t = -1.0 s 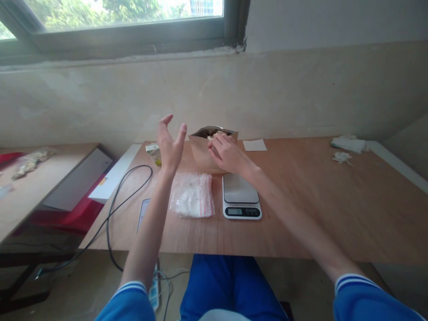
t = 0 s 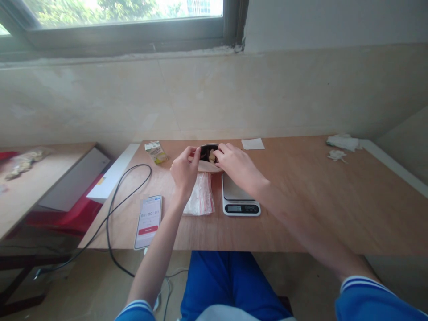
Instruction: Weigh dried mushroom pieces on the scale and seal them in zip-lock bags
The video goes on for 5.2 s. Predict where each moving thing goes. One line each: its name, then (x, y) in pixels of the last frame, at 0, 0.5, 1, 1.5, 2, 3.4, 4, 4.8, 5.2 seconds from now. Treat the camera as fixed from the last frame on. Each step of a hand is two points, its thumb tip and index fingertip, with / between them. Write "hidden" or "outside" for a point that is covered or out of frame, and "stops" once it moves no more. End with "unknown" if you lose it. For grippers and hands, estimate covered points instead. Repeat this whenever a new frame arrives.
bunch of dried mushroom pieces: hidden hidden (213, 158) (239, 168) (237, 178) hidden (238, 181) (240, 184) (241, 184)
small brown dried mushroom piece: hidden hidden hidden hidden hidden hidden (239, 175) (237, 178) (225, 178)
left hand: (200, 148)/(199, 152) (200, 148)/(200, 152) (201, 148)/(202, 150) (197, 146)/(200, 148) (198, 149)/(200, 151) (201, 157)/(205, 159) (197, 150)/(201, 153) stops
right hand: (220, 160)/(215, 158) (216, 161)/(208, 158) (214, 162)/(211, 162) (229, 171)/(235, 162) (229, 179)/(235, 171) (219, 167)/(210, 167) (240, 184)/(239, 176) (237, 186)/(236, 183) (237, 188)/(238, 182)

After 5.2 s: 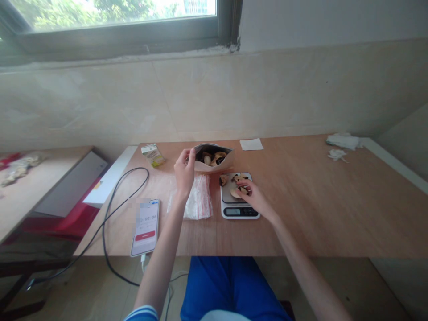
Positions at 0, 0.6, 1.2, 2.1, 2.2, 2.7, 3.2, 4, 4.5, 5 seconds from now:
brown kraft paper pouch: (213, 160) (212, 159) (212, 165) (214, 168) (213, 168) (214, 171) (215, 171) (212, 148) stops
small brown dried mushroom piece: (223, 180) (216, 179) (247, 169) (216, 181) (211, 182) hidden hidden hidden hidden hidden
triangular dried mushroom slice: hidden hidden hidden hidden hidden hidden (228, 179) (252, 189) (248, 191) (248, 191)
left hand: (193, 150)/(197, 154) (194, 150)/(198, 154) (196, 158)/(198, 160) (202, 175)/(203, 173) (201, 174)/(203, 173) (205, 172)/(206, 170) (210, 174)/(211, 171) (191, 124)/(195, 136) (189, 174)/(190, 169) (199, 202)/(199, 193)
right hand: (236, 189)/(237, 184) (216, 184)/(211, 180) (246, 173)/(247, 168) (213, 186)/(213, 179) (208, 186)/(208, 176) (225, 179)/(227, 180) (230, 178)/(231, 177) (255, 188)/(260, 188) (265, 194)/(262, 191) (260, 197)/(256, 195)

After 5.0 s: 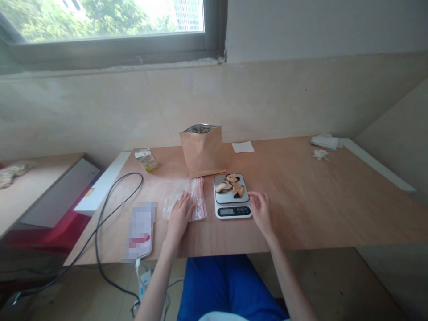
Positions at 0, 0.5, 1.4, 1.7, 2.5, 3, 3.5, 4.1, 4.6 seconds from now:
clear zip-lock bag with red strip: (187, 198) (198, 196) (188, 195) (196, 188) (202, 187) (202, 187) (210, 186) (211, 185) (212, 189)
left hand: (194, 205)/(193, 196) (203, 205)/(204, 194) (189, 192)/(191, 187) (189, 188)/(191, 179) (189, 181)/(195, 180) (189, 181)/(194, 182) (195, 181)/(199, 182) (195, 182)/(200, 181) (197, 184)/(200, 182)
right hand: (252, 197)/(248, 194) (206, 196)/(205, 197) (202, 152)/(196, 143) (204, 177)/(206, 172) (230, 188)/(222, 182) (225, 186)/(225, 183) (229, 170)/(225, 170) (238, 191)/(233, 189) (229, 173)/(225, 171)

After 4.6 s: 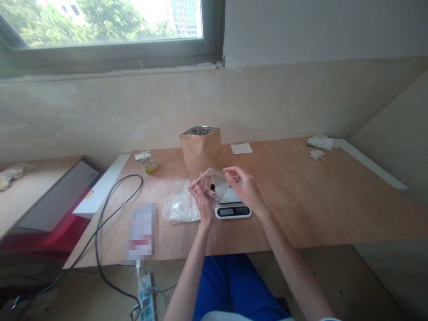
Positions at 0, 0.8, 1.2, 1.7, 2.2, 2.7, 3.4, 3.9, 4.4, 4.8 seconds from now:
clear zip-lock bag with red strip: (212, 187) (210, 190) (209, 192) (211, 189) (226, 196) (228, 198) (228, 198) (229, 199) stops
bunch of dried mushroom pieces: (231, 179) (220, 172) (210, 187) (213, 192) (228, 197) (229, 199) (231, 198) (233, 200) stops
right hand: (228, 173)/(224, 171) (225, 171)/(220, 170) (206, 179)/(209, 181) (219, 188)/(215, 181) (242, 183)/(240, 185) (253, 183)/(245, 185) (254, 184)/(248, 187) (252, 186)/(249, 185) (251, 186)/(245, 187) (254, 187)/(251, 188)

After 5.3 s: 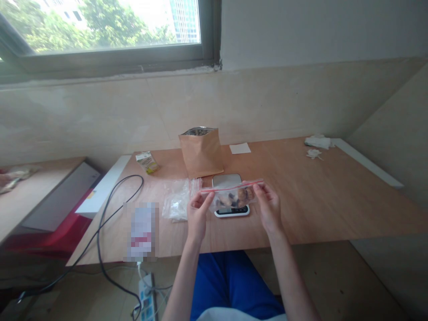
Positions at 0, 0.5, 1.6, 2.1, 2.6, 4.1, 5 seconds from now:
clear zip-lock bag with red strip: (231, 197) (228, 199) (229, 203) (229, 204) (228, 205) (225, 202) (224, 203)
bunch of dried mushroom pieces: (233, 198) (231, 200) (229, 204) (230, 205) (230, 205) (227, 203) (226, 205)
left hand: (212, 193)/(214, 193) (208, 192)/(211, 193) (212, 194)/(213, 197) (218, 196)/(219, 197) stops
right hand: (253, 184)/(248, 185) (244, 188)/(240, 182) (244, 192)/(241, 191) (243, 193)/(239, 193) (238, 195)/(238, 195) (224, 194)/(224, 192) (223, 193)/(222, 193)

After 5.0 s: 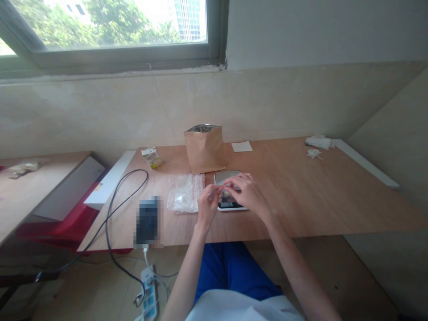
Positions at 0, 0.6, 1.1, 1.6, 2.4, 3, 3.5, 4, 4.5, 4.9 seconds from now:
clear zip-lock bag with red strip: (227, 196) (226, 196) (226, 196) (227, 197) (229, 196) (229, 195) (230, 198) (229, 197) (230, 200) (235, 190)
bunch of dried mushroom pieces: (228, 198) (227, 197) (228, 198) (230, 198) (231, 200) (231, 198) (231, 199) (232, 198) (232, 204) (237, 193)
left hand: (221, 189)/(224, 189) (219, 187)/(223, 189) (217, 189)/(221, 190) (221, 189)/(223, 188) (224, 190)/(225, 188) (225, 189)/(227, 187) (221, 188)/(226, 188) (213, 187)/(222, 191) (200, 184)/(217, 187) (201, 190)/(213, 186)
right hand: (226, 187)/(224, 187) (226, 183)/(223, 190) (225, 188)/(227, 192) (226, 189)/(226, 190) (232, 187)/(229, 191) (231, 185)/(230, 190) (239, 184)/(238, 193) (240, 187)/(241, 191) (244, 187)/(244, 187) (255, 178)/(256, 182)

